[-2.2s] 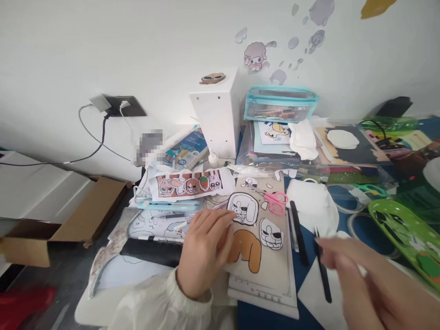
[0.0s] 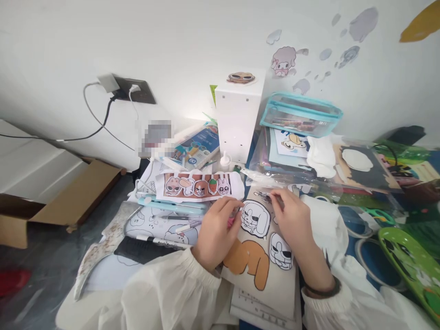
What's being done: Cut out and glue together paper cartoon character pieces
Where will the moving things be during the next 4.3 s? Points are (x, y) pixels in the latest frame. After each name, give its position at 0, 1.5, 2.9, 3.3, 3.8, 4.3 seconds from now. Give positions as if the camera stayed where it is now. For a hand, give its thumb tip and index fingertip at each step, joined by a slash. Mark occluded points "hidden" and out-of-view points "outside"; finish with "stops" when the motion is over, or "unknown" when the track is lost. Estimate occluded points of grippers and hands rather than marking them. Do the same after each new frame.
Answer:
small black-and-white paper face template: (263, 195) (276, 228) (286, 251) (283, 250) (287, 251) (297, 250)
left hand: (238, 211)/(246, 208) (271, 229)/(272, 228) (282, 276)/(283, 264) (282, 276)/(281, 263) (281, 273)/(282, 261) (291, 294)/(287, 264)
right hand: (273, 195)/(269, 197) (281, 236)/(278, 234) (291, 248)/(290, 247) (290, 252)/(290, 248) (298, 249)/(299, 248) (305, 248)/(306, 247)

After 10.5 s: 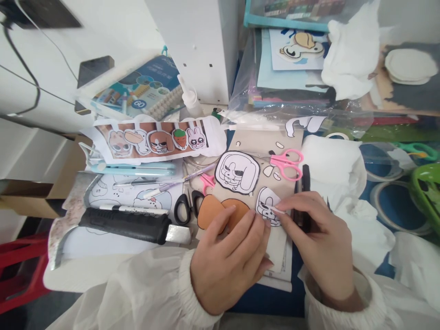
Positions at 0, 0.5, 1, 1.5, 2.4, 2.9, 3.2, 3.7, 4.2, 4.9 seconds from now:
left hand: (274, 258)/(272, 226) (274, 258)/(272, 225) (274, 257)/(272, 225) (274, 258)/(272, 224) (282, 264)/(276, 224) (283, 266)/(274, 227) (281, 260)/(275, 223) (282, 262)/(275, 223) (281, 260)/(275, 223) (279, 259)/(276, 225)

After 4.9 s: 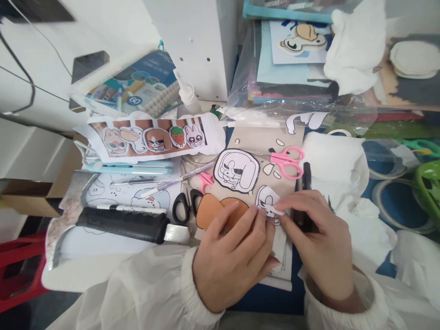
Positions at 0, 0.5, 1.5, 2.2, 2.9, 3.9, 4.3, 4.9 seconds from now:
left hand: (279, 258)/(276, 224) (280, 257)/(278, 223) (284, 257)/(282, 224) (286, 258)/(281, 224) (285, 260)/(280, 223) (294, 268)/(285, 223) (242, 261)/(252, 237) (236, 251)/(250, 226)
right hand: (282, 209)/(278, 211) (283, 211)/(278, 211) (284, 209)/(278, 205) (283, 207)/(280, 204) (278, 203)/(282, 198) (353, 266)/(345, 254) (341, 286)/(332, 273) (285, 220)/(282, 203)

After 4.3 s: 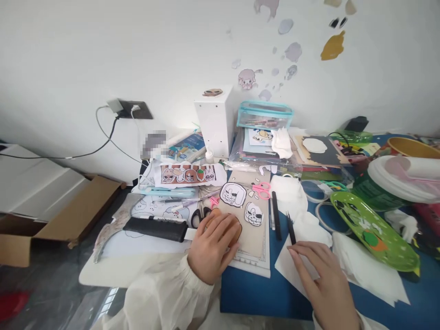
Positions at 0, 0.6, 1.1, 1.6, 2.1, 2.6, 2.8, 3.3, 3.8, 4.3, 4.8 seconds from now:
orange hair cutout with bangs: (234, 226) (234, 226) (234, 226) (234, 226) (234, 226) (234, 226) (234, 226) (234, 226) (234, 226) (223, 218) (232, 193)
rounded orange cutout: (217, 211) (217, 211) (217, 211) (217, 211) (217, 211) (217, 211) (217, 211) (214, 203) (219, 199) (224, 195) (228, 191)
tiny pale paper piece: hidden hidden hidden hidden hidden (248, 193) (249, 191) (251, 185) (285, 213) (301, 242) (283, 231)
left hand: (237, 239)/(242, 224) (234, 236)/(241, 220) (247, 235)/(250, 222) (250, 238)/(251, 222) (234, 223)/(241, 211) (210, 205)/(213, 199) (212, 206)/(216, 200) (208, 197)/(211, 194) (233, 237)/(228, 210) (217, 231)/(225, 202) (233, 193)/(237, 186)
right hand: (294, 256)/(290, 251) (260, 217)/(259, 209) (257, 209)/(258, 212) (277, 205)/(277, 202) (288, 211)/(288, 212) (252, 190)/(249, 192) (248, 188)/(247, 191) (252, 184)/(252, 188) (289, 219)/(288, 218) (307, 248)/(302, 244) (285, 234)/(282, 232)

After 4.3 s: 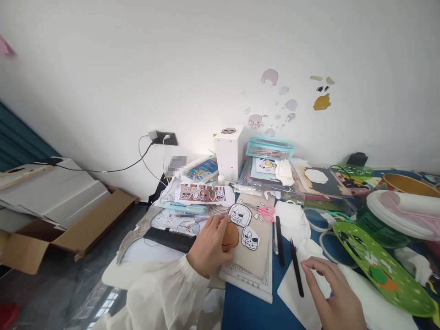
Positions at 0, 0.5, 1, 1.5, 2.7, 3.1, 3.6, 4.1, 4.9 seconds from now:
black tweezers: (297, 270) (297, 270) (297, 270) (297, 270) (297, 270) (297, 270) (297, 270) (297, 270) (293, 247)
white glue tube: (246, 189) (246, 189) (246, 189) (246, 189) (246, 190) (241, 222) (250, 237) (251, 244) (241, 208)
orange hair cutout with bangs: (231, 237) (240, 212) stops
tiny pale paper piece: (302, 263) (284, 248) (234, 212) (239, 226) hidden (254, 215) (258, 236) (262, 243) (252, 218)
left hand: (225, 245)/(234, 218) (241, 211)/(245, 205) (236, 209)/(239, 223) (236, 222)/(242, 232) (231, 208)/(236, 214) (238, 226)/(234, 232) (250, 250)/(244, 250) (248, 259)/(244, 263) (251, 216)/(255, 227)
right hand: (307, 268)/(303, 265) (286, 251)/(283, 250) (238, 215)/(234, 212) (248, 237)/(242, 232) (255, 200)/(258, 195) (258, 219)/(254, 220) (266, 243)/(258, 237) (271, 247)/(267, 248) (290, 247)/(295, 250)

